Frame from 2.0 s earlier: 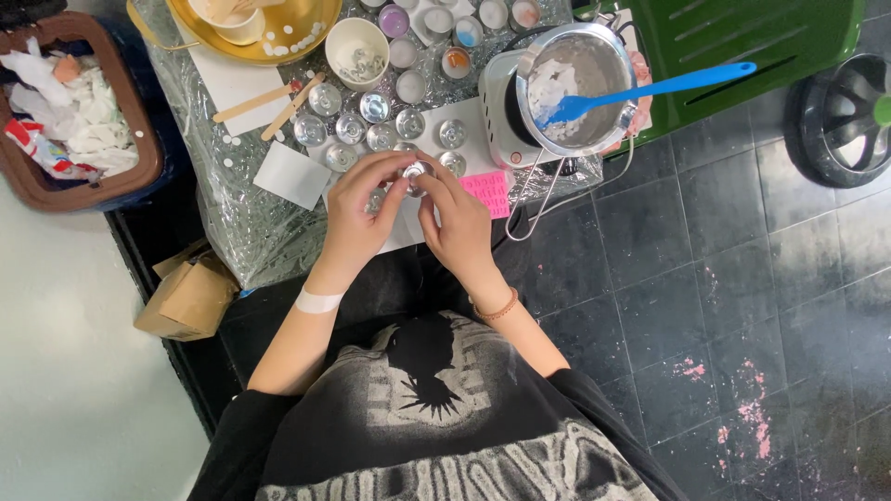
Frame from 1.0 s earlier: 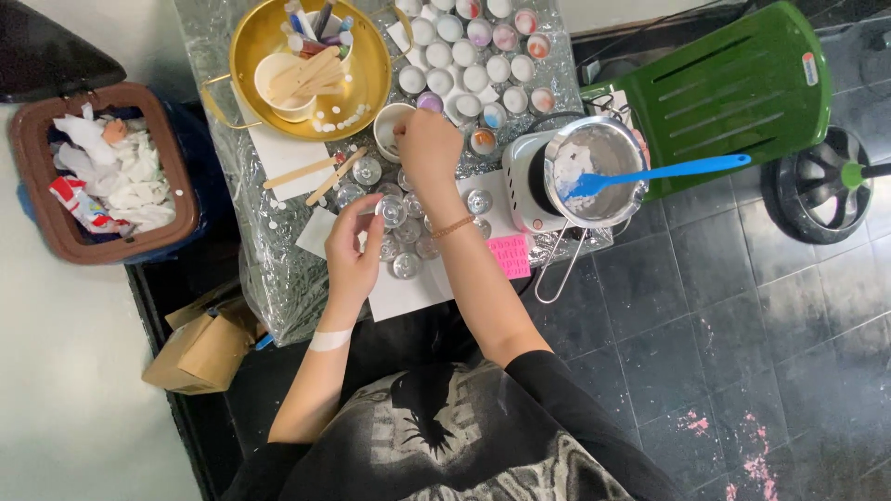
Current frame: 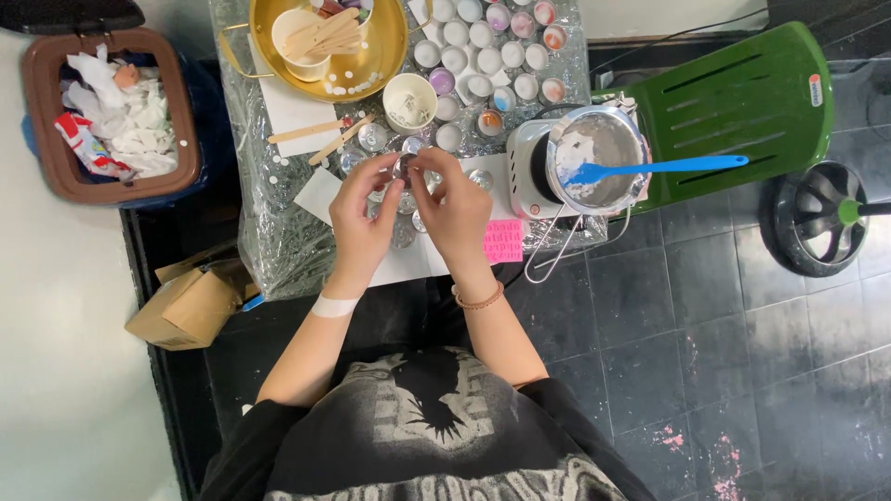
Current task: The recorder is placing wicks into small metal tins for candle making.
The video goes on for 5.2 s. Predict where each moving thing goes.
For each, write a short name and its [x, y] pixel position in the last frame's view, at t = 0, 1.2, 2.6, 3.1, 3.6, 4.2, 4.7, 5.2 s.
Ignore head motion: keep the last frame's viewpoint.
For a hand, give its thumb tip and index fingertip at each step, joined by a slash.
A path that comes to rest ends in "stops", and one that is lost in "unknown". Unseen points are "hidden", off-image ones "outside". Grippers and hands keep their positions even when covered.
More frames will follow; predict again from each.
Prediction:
small metal tin: [404, 166] [402, 175] [452, 220] stops
left hand: [400, 181]/[393, 155] [404, 191]/[395, 167] [335, 188]/[329, 172] [397, 188]/[396, 169] [426, 176]/[426, 159] [427, 176]/[432, 166] [427, 180]/[423, 163] [422, 180]/[419, 164]
right hand: [412, 171]/[424, 153] [404, 180]/[433, 156] [456, 223]/[469, 202] [440, 165]/[445, 161] [433, 174]/[439, 167] [442, 176]/[443, 169] [433, 179]/[441, 173] [433, 182]/[442, 173]

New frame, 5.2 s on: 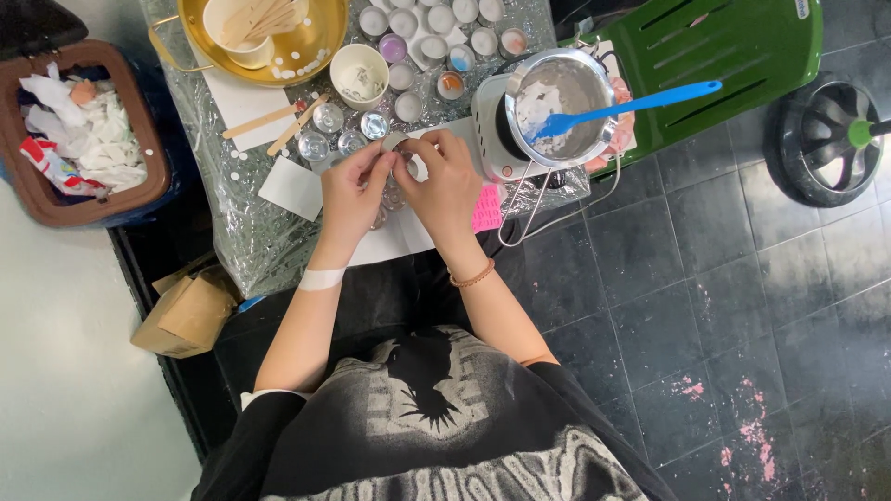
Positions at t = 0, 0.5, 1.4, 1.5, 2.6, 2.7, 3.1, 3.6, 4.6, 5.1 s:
small metal tin: [395, 142] [396, 145] [395, 148] [394, 148] [398, 145] [397, 145] [395, 146] [411, 138] [417, 135] [417, 135]
candle wick with metal base: hidden hidden hidden hidden hidden hidden hidden [422, 144] [412, 166] [405, 174]
left hand: [390, 158]/[385, 141] [389, 158]/[389, 143] [388, 159]/[390, 147] [389, 160]/[390, 148] [388, 158]/[386, 144] [386, 158]/[385, 144] [379, 150]/[389, 143] [415, 132]/[406, 120] [411, 178]/[401, 172] [404, 186]/[380, 172]
right hand: [398, 157]/[405, 147] [399, 160]/[406, 150] [399, 164]/[405, 155] [400, 164]/[405, 155] [402, 158]/[413, 154] [402, 158]/[413, 154] [407, 160]/[415, 155] [427, 156]/[424, 153] [419, 177]/[418, 168] [420, 188]/[411, 175]

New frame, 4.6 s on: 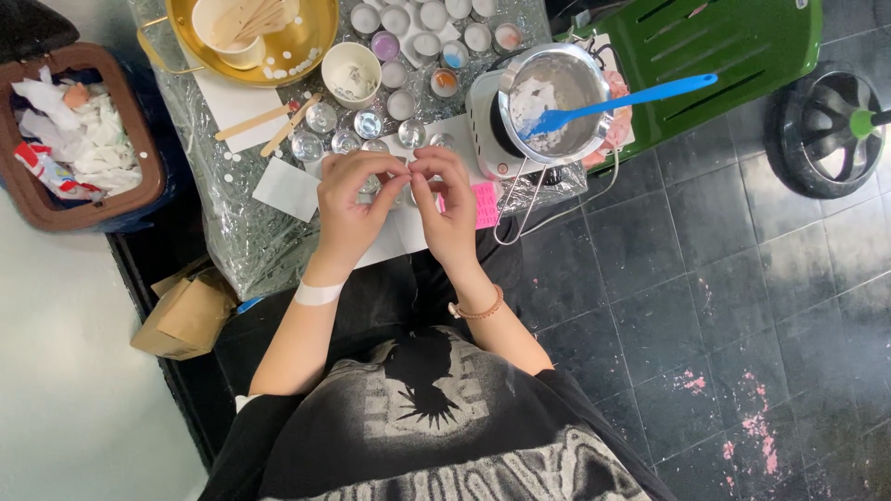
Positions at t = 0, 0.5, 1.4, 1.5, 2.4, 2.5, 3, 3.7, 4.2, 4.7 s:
small metal tin: [411, 134] [411, 134] [411, 134] [411, 134] [411, 134] [411, 134] [410, 135] [392, 135] [394, 139] [400, 136]
candle wick with metal base: [408, 164] [401, 173] [410, 181] [410, 180] [420, 183] [417, 190] hidden hidden hidden hidden
left hand: [407, 176]/[397, 170] [400, 185]/[376, 171] [402, 193]/[393, 186] [402, 187]/[391, 183] [416, 193]/[416, 184] [408, 191]/[408, 185] [399, 135]/[388, 133] [386, 153]/[387, 130] [387, 159]/[386, 135] [386, 145]/[386, 121]
right hand: [416, 175]/[414, 166] [416, 186]/[407, 174] [410, 198]/[407, 185] [410, 194]/[406, 184] [431, 181]/[412, 177] [428, 178]/[415, 172] [426, 145]/[424, 144] [398, 145]/[404, 135] [399, 148]/[401, 139] [409, 160]/[441, 141]

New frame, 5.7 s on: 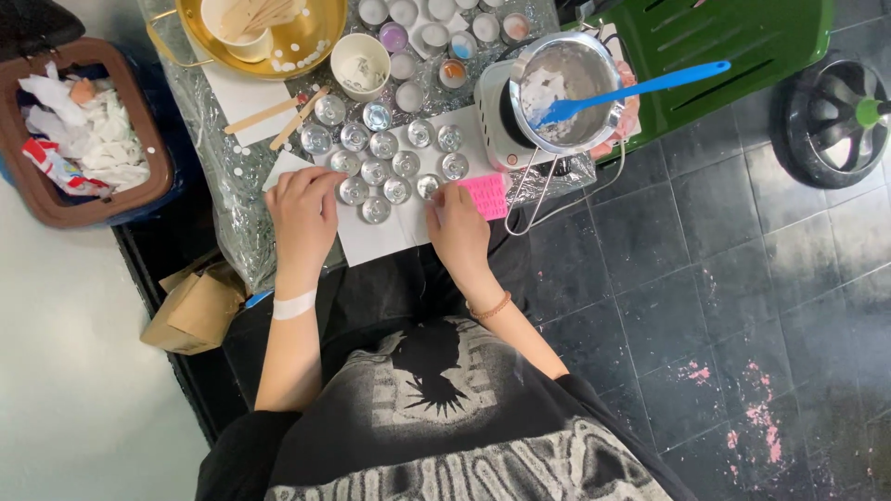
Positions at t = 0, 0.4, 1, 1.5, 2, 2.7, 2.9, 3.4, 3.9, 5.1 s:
white sticker sheet: [287, 170] [287, 170] [287, 170] [287, 170] [265, 198] [341, 152] [345, 158] [277, 152] [206, 127] [206, 127]
candle wick with metal base: hidden hidden hidden [392, 121] [367, 144] hidden hidden hidden [379, 164] [385, 156]
left hand: [332, 188]/[342, 177] [304, 175]/[308, 165] [317, 149]/[316, 137] [307, 155]/[302, 145] [277, 179]/[265, 161] [350, 164]/[351, 145] [350, 170]/[354, 154] [273, 164]/[252, 146] [371, 169]/[367, 160] [382, 160]/[374, 155]
right hand: [430, 205]/[442, 195] [444, 191]/[455, 176] [437, 183]/[442, 167] [388, 126]/[388, 112] [373, 153]/[370, 139] [381, 176]/[379, 161] [377, 179]/[376, 169] [392, 174]/[399, 162] [394, 178]/[389, 166] [391, 162]/[388, 163]

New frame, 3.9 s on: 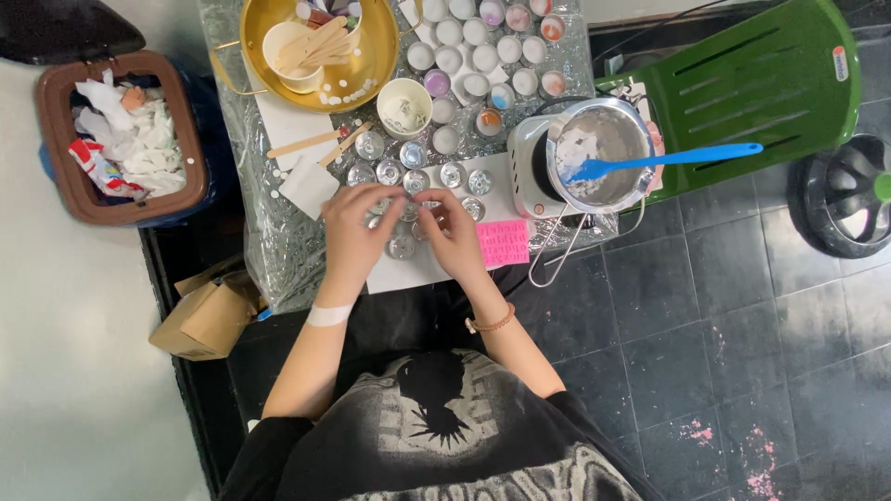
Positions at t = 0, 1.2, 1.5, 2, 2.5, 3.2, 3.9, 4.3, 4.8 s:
left hand: [404, 204]/[401, 195] [415, 196]/[408, 191] [416, 202]/[411, 195] [421, 200]/[415, 199] [420, 206]/[414, 202] stops

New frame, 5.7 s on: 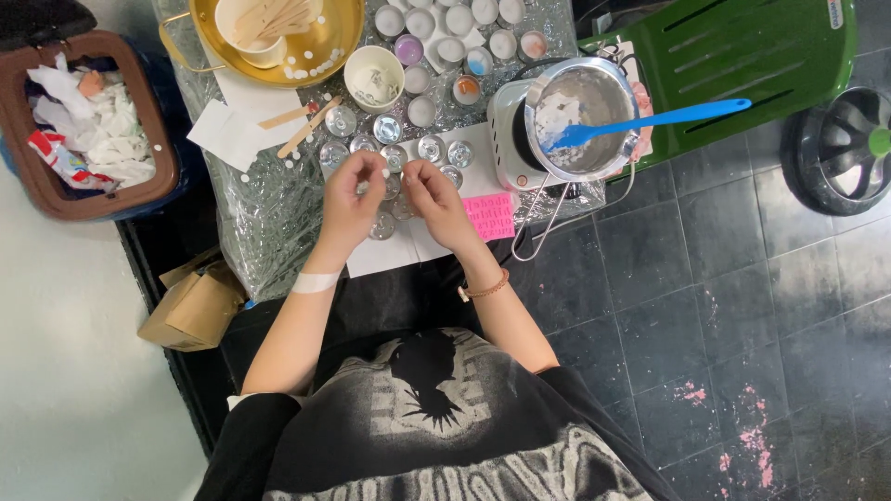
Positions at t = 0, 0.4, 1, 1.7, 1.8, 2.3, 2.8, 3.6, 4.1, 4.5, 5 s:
small metal tin: [387, 129] [387, 129] [387, 129] [387, 126] [386, 126] [410, 146] [411, 144] [419, 141] [400, 142] [416, 142] [393, 156]
candle wick with metal base: [402, 174] hidden hidden [408, 168] [415, 165] [404, 160] hidden hidden [424, 160] [428, 163] [432, 167]
left hand: [382, 173]/[381, 170] [293, 58]/[286, 52] [295, 66]/[294, 54] [377, 122]/[368, 121] [375, 119]/[365, 123] [398, 146]/[384, 137] [405, 161]/[392, 146] [407, 147]/[393, 142] [401, 144]/[380, 136] [410, 155]/[396, 142] [384, 146]/[377, 127]
right hand: [408, 179]/[403, 182] [419, 165]/[418, 163] [422, 169]/[434, 173] [425, 167]/[421, 163] [422, 168]/[416, 160] [410, 173]/[412, 152] [409, 175]/[414, 150] [408, 177]/[420, 147] [424, 168]/[434, 151] [423, 170]/[419, 151] [425, 174]/[437, 172]

